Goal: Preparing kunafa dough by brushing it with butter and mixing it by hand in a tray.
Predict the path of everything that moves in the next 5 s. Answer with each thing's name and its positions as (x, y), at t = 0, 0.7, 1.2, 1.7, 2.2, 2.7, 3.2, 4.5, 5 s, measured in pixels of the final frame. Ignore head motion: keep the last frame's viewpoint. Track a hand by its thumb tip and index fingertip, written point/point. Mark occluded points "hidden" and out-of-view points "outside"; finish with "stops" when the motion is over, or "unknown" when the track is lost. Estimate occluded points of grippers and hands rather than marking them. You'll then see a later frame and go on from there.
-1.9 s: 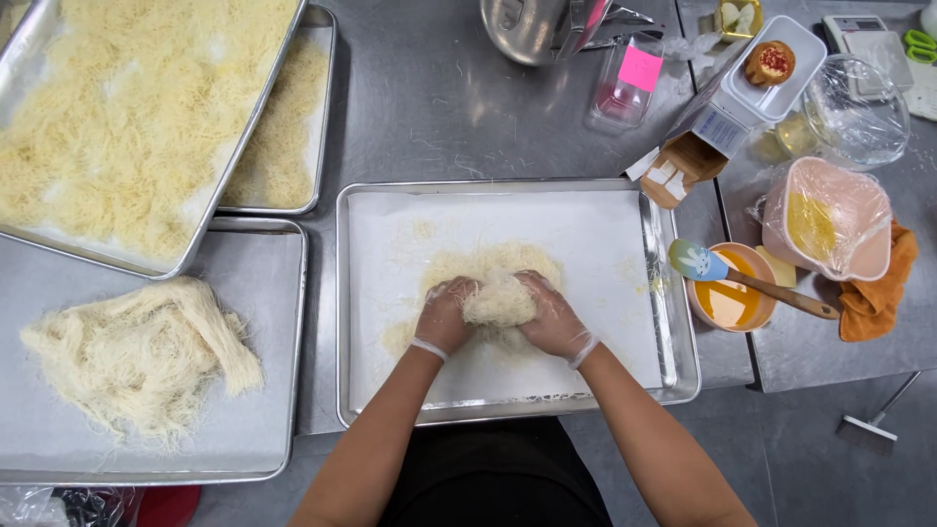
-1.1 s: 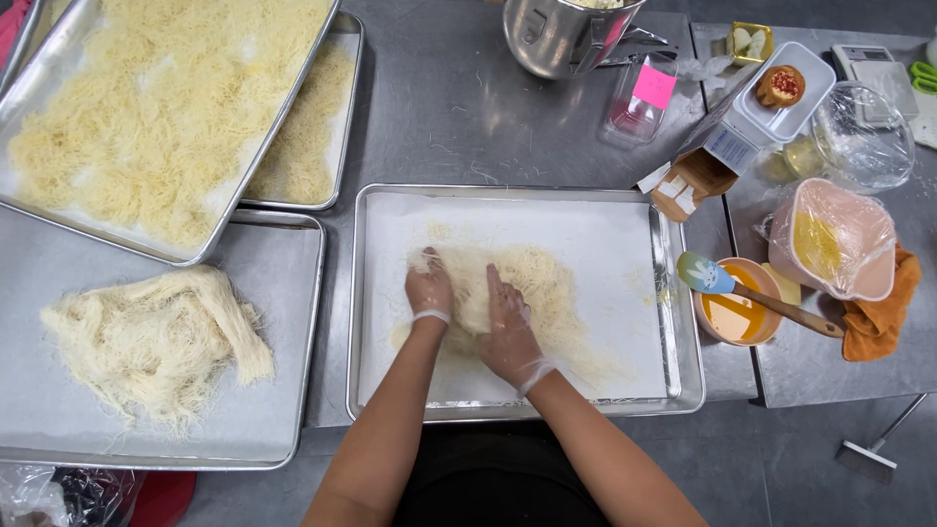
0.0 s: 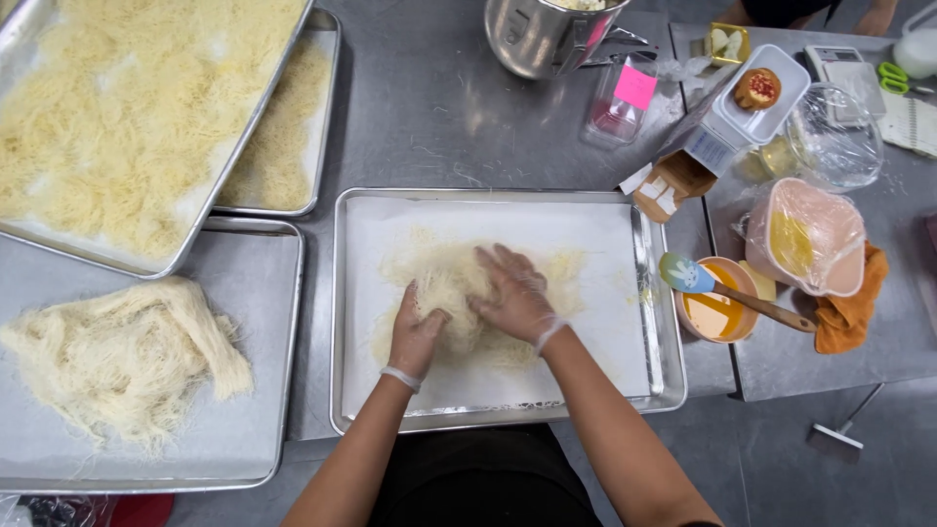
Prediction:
loose pile of shredded kunafa dough: (461, 296) (463, 308) (472, 309) (476, 305) (484, 300) (489, 302) (475, 310) (481, 293) (480, 295)
left hand: (444, 314)/(417, 279) (447, 285)/(434, 267) (441, 260)/(451, 265) (467, 281)/(455, 273) (464, 257)/(477, 285) (425, 280)/(394, 267) (465, 282)/(437, 252) (474, 353)/(435, 273) (442, 288)/(438, 266)
right hand: (477, 290)/(486, 255) (466, 285)/(471, 267) (492, 279)/(483, 283) (487, 261)/(492, 263) (506, 274)/(503, 279) (569, 252)/(573, 245) (482, 276)/(483, 251) (482, 348)/(468, 288) (509, 292)/(507, 278)

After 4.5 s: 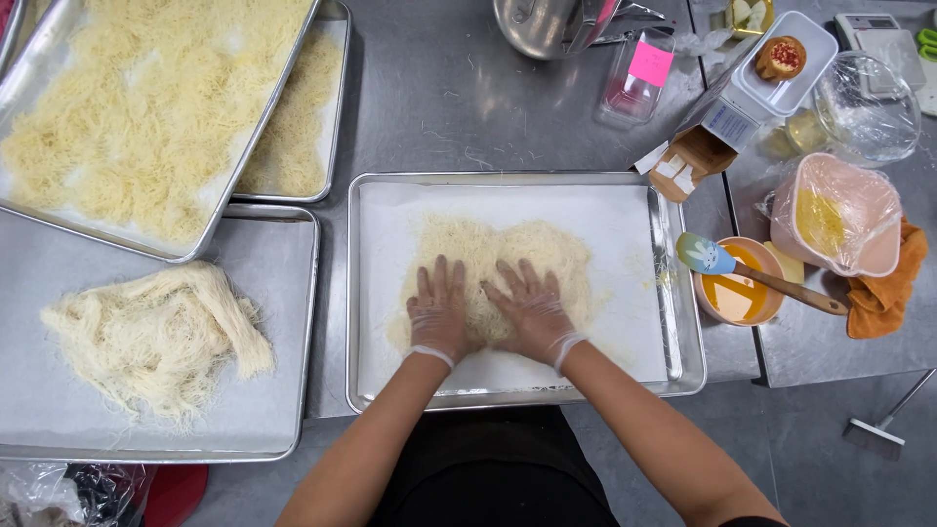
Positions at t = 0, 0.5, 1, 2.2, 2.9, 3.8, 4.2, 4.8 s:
loose pile of shredded kunafa dough: (495, 281) (495, 283) (498, 288) (514, 290) (520, 281) (515, 279) (504, 276) (493, 281)
left hand: (487, 341)/(449, 261) (456, 276)/(453, 253) (459, 257)/(470, 275) (480, 279)/(455, 252) (465, 297)/(424, 240) (484, 266)/(423, 249) (492, 256)/(452, 253) (432, 305)/(390, 282)
right hand: (495, 336)/(482, 277) (524, 281)/(522, 267) (495, 268)/(501, 257) (581, 267)/(600, 248) (576, 333)/(604, 269) (585, 248)/(606, 239) (513, 260)/(551, 245) (640, 279)/(660, 261)

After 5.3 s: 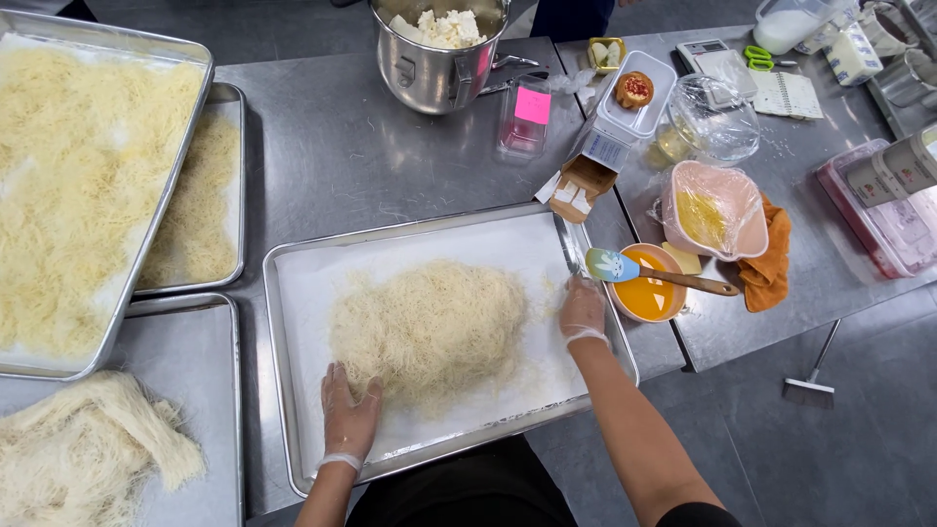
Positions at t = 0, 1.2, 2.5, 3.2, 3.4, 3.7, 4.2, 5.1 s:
loose pile of shredded kunafa dough: (429, 329) (448, 325) (436, 329) stops
left hand: (379, 381)/(336, 363) (394, 372)/(345, 353) (419, 337)/(366, 306) (418, 306)/(422, 302) (405, 309)/(423, 306) (411, 304)/(425, 312) (406, 309)/(427, 299) (404, 321)/(424, 303)
right hand: (568, 294)/(563, 289) (563, 299)/(578, 285) (435, 352)/(454, 282) (437, 346)/(437, 299) (427, 336)/(451, 286) (437, 337)/(442, 293) (421, 338)/(448, 289) (478, 293)/(482, 307)

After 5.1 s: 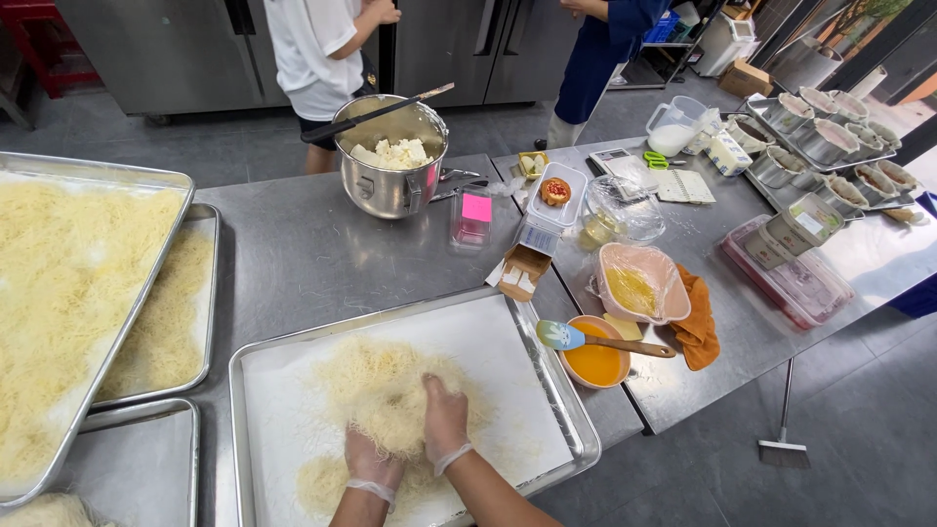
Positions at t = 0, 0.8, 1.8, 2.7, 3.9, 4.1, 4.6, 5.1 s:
left hand: (356, 410)/(376, 390) (367, 402)/(394, 407) (395, 427)/(346, 387) (384, 374)/(375, 347) (391, 380)/(387, 386) (383, 385)/(384, 406) (371, 426)/(346, 395) (369, 473)/(337, 410)
right hand: (427, 375)/(434, 390) (379, 411)/(394, 393) (438, 400)/(455, 360) (483, 356)/(485, 339) (393, 402)/(395, 373) (389, 406)/(389, 394) (435, 418)/(436, 379) (516, 443)/(506, 429)

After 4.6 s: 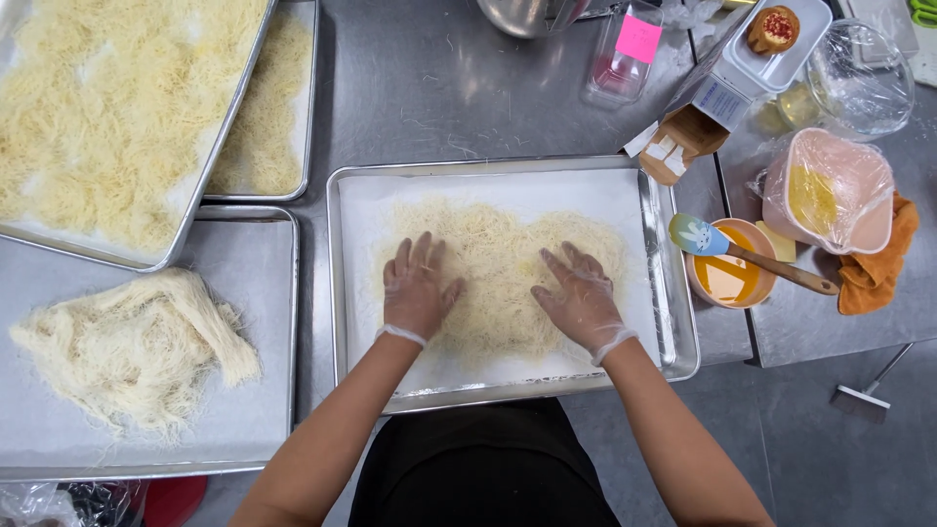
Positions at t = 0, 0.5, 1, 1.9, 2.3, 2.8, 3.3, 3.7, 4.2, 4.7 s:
loose pile of shredded kunafa dough: (495, 278) (491, 279) (473, 278) (497, 271) (478, 263) (495, 267) (485, 264) (488, 261) (498, 271) (494, 271)
blue silicone spatula with wooden handle: (751, 258) (751, 258) (751, 258) (751, 258) (751, 258) (743, 253) (856, 277) (831, 288) (856, 282) (840, 224)
left hand: (460, 279)/(438, 240) (451, 323)/(428, 254) (571, 298)/(569, 253) (594, 250)/(583, 221) (596, 245)/(579, 204) (443, 273)/(414, 239) (465, 283)/(421, 253) (493, 291)/(450, 257) (437, 294)/(412, 272) (411, 320)/(376, 287)
right hand: (531, 291)/(541, 250) (607, 335)/(599, 318) (589, 273)/(600, 245) (661, 277)/(653, 267) (803, 295)/(762, 292) (805, 264)/(776, 266) (929, 295)/(893, 292) (885, 296)/(854, 295) outside/(934, 303) outside/(903, 248)

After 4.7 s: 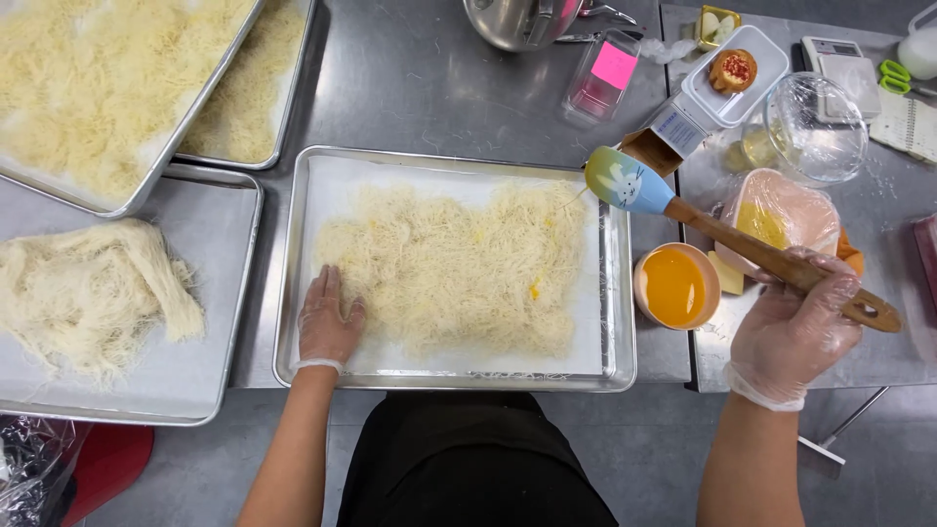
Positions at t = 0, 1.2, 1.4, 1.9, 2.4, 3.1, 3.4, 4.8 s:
blue silicone spatula with wooden handle: (732, 239) (749, 336) (772, 337) (750, 337) (757, 341) (678, 263) (645, 292) (727, 319)
left hand: (360, 303)/(331, 266) (351, 294)/(325, 269) (341, 290)/(326, 274) (333, 288)/(319, 277) (331, 280)/(322, 272) (348, 286)/(330, 266) (358, 296)/(322, 266) (337, 293)/(320, 273)
right hand: (844, 290)/(806, 277) (826, 385)/(799, 372) (837, 371)/(811, 364) (815, 379)/(788, 369) (871, 378)/(828, 372) (768, 306)/(738, 291) (726, 305)/(698, 297) (830, 347)/(788, 337)

